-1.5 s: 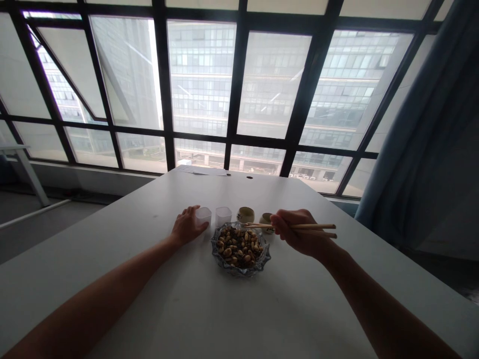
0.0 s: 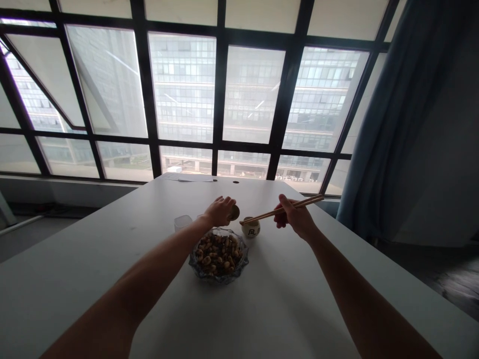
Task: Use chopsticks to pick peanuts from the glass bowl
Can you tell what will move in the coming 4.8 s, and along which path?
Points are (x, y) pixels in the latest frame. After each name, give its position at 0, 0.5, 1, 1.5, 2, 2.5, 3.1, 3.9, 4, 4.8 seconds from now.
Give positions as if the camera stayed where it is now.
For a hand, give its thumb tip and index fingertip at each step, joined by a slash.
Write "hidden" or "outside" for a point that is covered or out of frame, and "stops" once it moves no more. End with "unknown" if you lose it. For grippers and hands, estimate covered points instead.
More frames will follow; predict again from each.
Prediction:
pair of wooden chopsticks: (283, 209) (275, 213) (270, 216) (253, 227) (253, 235) (253, 224) (255, 229) (243, 238) (251, 231) (251, 232)
small beige ceramic cup: (233, 211) (232, 216) (230, 221) (226, 221) stops
left hand: (228, 222)/(236, 206) (231, 228)/(234, 210) (232, 230)/(228, 214) (226, 217)/(224, 213) (204, 242)/(210, 238) (202, 242)/(208, 232) (203, 255)/(209, 248) (201, 241)/(202, 243) stops
right hand: (276, 193)/(276, 211) (269, 201)/(265, 214) (265, 201)/(262, 220) (235, 224)/(240, 239) (240, 218)/(247, 241) (242, 214)/(245, 229) (243, 216)/(248, 235) (227, 233)/(236, 248) (235, 224)/(242, 240) (235, 228)/(244, 243)

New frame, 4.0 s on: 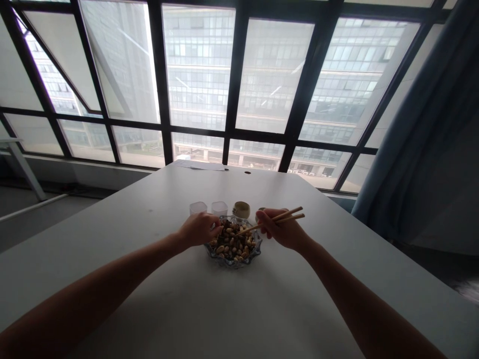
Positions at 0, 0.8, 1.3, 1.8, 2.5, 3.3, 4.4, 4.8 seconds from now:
pair of wooden chopsticks: (272, 221) (273, 221) (285, 207) (288, 209) (290, 208) (289, 208) (231, 206) (271, 225)
left hand: (219, 227)/(217, 231) (220, 226)/(218, 229) (213, 215)/(213, 219) (214, 218)/(215, 218) (221, 210)/(225, 196) (222, 199)/(224, 200) (207, 217)/(201, 200) (207, 218)/(199, 200)
right hand: (257, 213)/(261, 230) (257, 217)/(264, 232) (284, 191)/(281, 205) (280, 193)/(275, 209) (280, 195)/(275, 211) (280, 194)/(275, 210) (222, 199)/(224, 211) (266, 205)/(265, 227)

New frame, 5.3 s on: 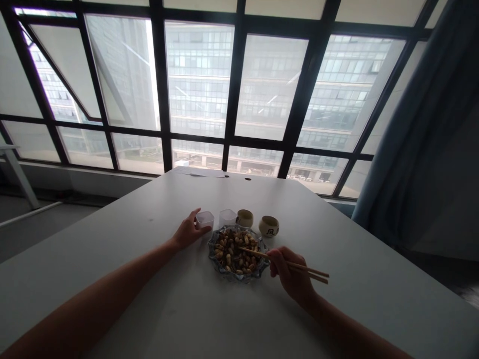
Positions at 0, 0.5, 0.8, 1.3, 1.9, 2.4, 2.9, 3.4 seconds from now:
pair of wooden chopsticks: (284, 262) (274, 261) (279, 260) (280, 267) (269, 264) (270, 266) (287, 248) (269, 271)
right hand: (273, 248)/(270, 260) (269, 246)/(268, 262) (267, 249)/(270, 264) (266, 255)/(267, 270) (254, 256)/(255, 268) (256, 258)/(256, 269) (287, 235)/(284, 246) (266, 285)/(266, 281)

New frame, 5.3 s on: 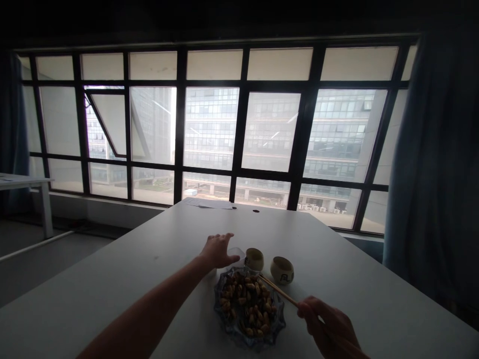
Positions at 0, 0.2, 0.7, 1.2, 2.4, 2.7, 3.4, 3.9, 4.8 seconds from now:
pair of wooden chopsticks: hidden (321, 314) (308, 284) (266, 271) (294, 295) (301, 299) (295, 298) (292, 302) (294, 305)
left hand: (239, 259)/(235, 237) (240, 265)/(239, 242) (233, 262)/(238, 238) (240, 265)/(240, 239) (225, 281)/(215, 288) (226, 280)/(211, 289) (227, 285)/(211, 290) stops

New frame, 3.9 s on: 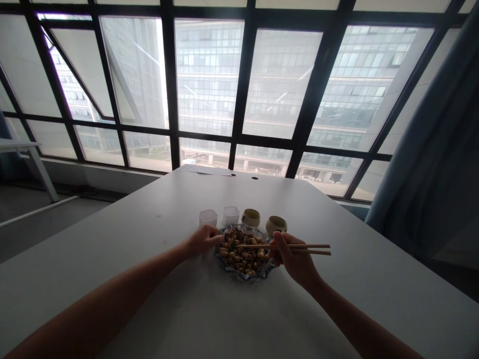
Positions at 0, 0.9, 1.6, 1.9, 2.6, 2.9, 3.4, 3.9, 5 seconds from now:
pair of wooden chopsticks: (284, 247) (286, 250) (297, 236) (295, 238) (310, 261) (305, 264) (283, 292) (296, 282) (300, 297)
left hand: (225, 238)/(210, 240) (226, 236)/(211, 241) (225, 236)/(211, 241) (225, 236)/(212, 241) (225, 236)/(211, 241) (225, 236)/(212, 241) (225, 236)/(212, 241) (223, 234)/(210, 240) (209, 225)/(213, 206)
right hand: (274, 233)/(272, 248) (274, 237)/(273, 252) (297, 222)/(292, 236) (296, 224)/(292, 236) (311, 240)/(298, 252) (307, 248)/(292, 259) (278, 307)/(272, 295) (294, 273)/(283, 277) (285, 283)/(279, 285)

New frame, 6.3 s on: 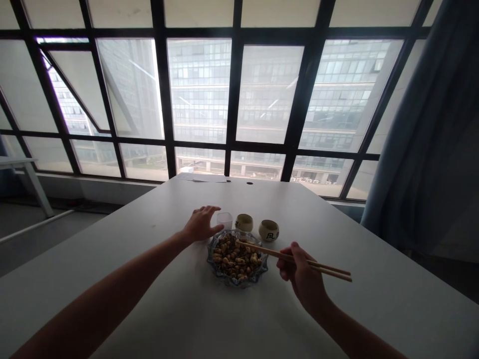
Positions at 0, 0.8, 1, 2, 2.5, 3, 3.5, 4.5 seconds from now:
pair of wooden chopsticks: (294, 259) (294, 270) (293, 270) (292, 268) (294, 266) (317, 252) (317, 249) (298, 237)
left hand: (222, 226)/(220, 210) (224, 225)/(231, 208) (223, 224)/(230, 209) (226, 225)/(222, 209) (244, 223)/(240, 208) (246, 234)/(243, 218) (243, 227)/(253, 211) (240, 224)/(244, 211)
right hand: (292, 242)/(282, 256) (288, 250)/(277, 262) (287, 252)/(277, 264) (287, 249)/(277, 263) (290, 247)/(280, 261) (313, 234)/(301, 246) (315, 232)/(302, 243) (294, 223)/(285, 232)

